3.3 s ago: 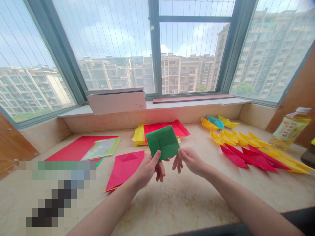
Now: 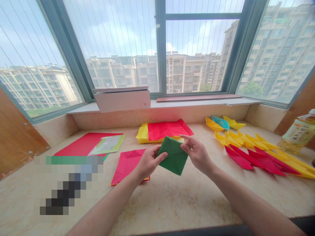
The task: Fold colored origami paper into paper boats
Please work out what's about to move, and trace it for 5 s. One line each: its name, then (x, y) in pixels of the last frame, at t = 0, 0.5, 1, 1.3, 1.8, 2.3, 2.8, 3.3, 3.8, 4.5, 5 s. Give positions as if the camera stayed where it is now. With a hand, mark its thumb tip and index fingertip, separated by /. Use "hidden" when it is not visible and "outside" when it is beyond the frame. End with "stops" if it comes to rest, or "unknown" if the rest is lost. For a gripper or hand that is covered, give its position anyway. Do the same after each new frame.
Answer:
folded green origami paper: (173, 155) (175, 159) (172, 169) (171, 167) (169, 148) (174, 147) (175, 153) (168, 157) (175, 152) (175, 159) (174, 154)
left hand: (168, 153)/(169, 146) (169, 155)/(172, 151) (170, 155)/(168, 162) (168, 154)/(167, 159) (157, 144)/(171, 146) (170, 154)/(172, 148) (173, 155)/(173, 162) (169, 150)/(171, 162) (165, 147)/(170, 150) (168, 152)/(169, 152) (165, 154)/(162, 153)
right hand: (181, 145)/(179, 137) (182, 149)/(179, 158) (176, 156)/(186, 166) (176, 156)/(177, 164) (179, 156)/(171, 149) (184, 143)/(181, 134) (178, 150)/(176, 153) (176, 157)/(168, 148) (179, 150)/(176, 153) (178, 153)/(177, 158) (181, 152)/(175, 148)

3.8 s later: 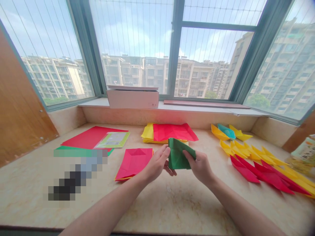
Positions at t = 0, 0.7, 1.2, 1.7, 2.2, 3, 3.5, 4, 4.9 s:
folded green origami paper: (180, 154) (180, 161) (180, 155) (183, 167) (181, 162) (185, 158) (182, 160) (181, 172) (183, 164)
left hand: (172, 148)/(175, 151) (175, 153)/(174, 153) (171, 154)/(168, 153) (169, 164)/(176, 161) (174, 158)/(173, 165) (179, 163)/(174, 171) (181, 167)/(178, 170) (181, 174)/(177, 183) (178, 164)/(168, 174)
right hand: (184, 153)/(181, 155) (184, 155)/(182, 160) (188, 154)/(181, 149) (191, 164)/(183, 165) (190, 159)/(182, 151) (194, 146)/(184, 148) (187, 152)/(182, 157) (186, 165)/(185, 171) (189, 156)/(193, 170)

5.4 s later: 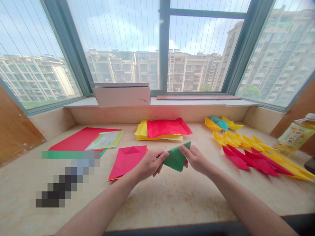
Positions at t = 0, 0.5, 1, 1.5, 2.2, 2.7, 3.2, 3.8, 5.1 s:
folded green origami paper: (176, 157) (174, 151) (169, 145) (169, 145) (171, 151) (172, 157) (173, 153) (170, 150) (170, 151)
left hand: (169, 154)/(165, 166) (168, 158)/(172, 149) (165, 149)/(163, 161) (163, 147)/(167, 144) (170, 154)/(172, 146) (174, 162)/(172, 145) (173, 160)/(170, 143) (165, 154)/(171, 144) (171, 157)/(172, 145)
right hand: (180, 146)/(184, 163) (183, 139)/(179, 156) (182, 142)/(180, 147) (180, 142)/(180, 154) (177, 148)/(175, 146) (173, 152)/(172, 144) (174, 155)/(170, 139) (181, 149)/(174, 144) (173, 156)/(172, 149)

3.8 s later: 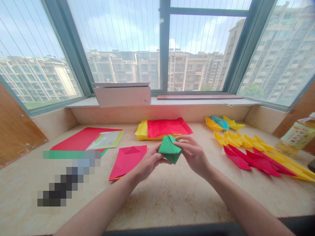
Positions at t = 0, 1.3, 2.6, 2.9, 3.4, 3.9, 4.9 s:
folded green origami paper: (170, 149) (169, 151) (169, 159) (170, 161) (170, 160) (174, 164) (174, 164)
left hand: (164, 154)/(171, 144) (170, 157)/(172, 145) (170, 154)/(171, 149) (171, 154)/(171, 156) (170, 154)/(170, 154) (172, 156)/(172, 159) (172, 157)/(173, 161)
right hand: (181, 148)/(173, 144) (173, 155)/(171, 149) (170, 155)/(170, 154) (170, 157)/(172, 160) (171, 158)/(174, 160) (172, 158)/(177, 162) (172, 157)/(173, 161)

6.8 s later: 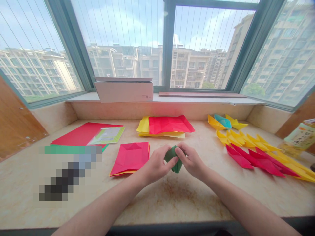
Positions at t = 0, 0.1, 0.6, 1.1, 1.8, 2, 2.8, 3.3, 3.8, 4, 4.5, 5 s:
folded green origami paper: (174, 159) (174, 159) (180, 157) (174, 150) (174, 148) (175, 147) (170, 141) (168, 146) (167, 146) (173, 148) (176, 155) (173, 156)
left hand: (178, 158)/(175, 158) (179, 158)/(176, 158) (178, 169)/(185, 147) (176, 154)/(176, 147) (177, 157)/(177, 154) (178, 155)/(177, 148) (172, 149)/(169, 131) (163, 143)/(171, 136) (167, 143)/(168, 136) (169, 145)/(168, 136) (166, 141)/(169, 140) (165, 141)/(169, 140)
right hand: (176, 149)/(177, 155) (176, 149)/(177, 156) (180, 143)/(180, 143) (179, 150)/(174, 148) (177, 149)/(175, 143) (177, 149)/(176, 140) (178, 152)/(172, 137) (171, 163)/(171, 139) (174, 158)/(170, 140) (181, 148)/(175, 144) (181, 148)/(177, 146) (179, 152)/(171, 144)

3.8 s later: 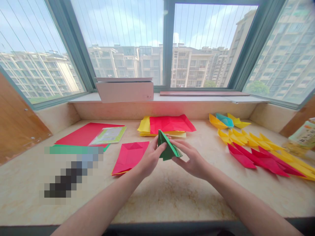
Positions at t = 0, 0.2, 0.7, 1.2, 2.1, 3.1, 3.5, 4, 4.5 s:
folded green origami paper: (167, 146) (174, 148) (176, 155) (173, 156) (172, 155) (168, 152) (169, 152) (170, 148) (171, 144)
left hand: (167, 143)/(168, 136) (169, 145)/(168, 136) (167, 141)/(169, 140) (165, 141)/(169, 140) (161, 139)/(168, 138) (160, 135)/(164, 136) (160, 135)/(164, 137) (170, 143)/(165, 139) (167, 141)/(160, 141)
right hand: (174, 158)/(170, 140) (182, 148)/(175, 144) (181, 148)/(178, 146) (180, 152)/(171, 144) (179, 156)/(166, 150) (171, 161)/(168, 142) (172, 156)/(169, 153) (176, 150)/(170, 146) (183, 142)/(179, 136)

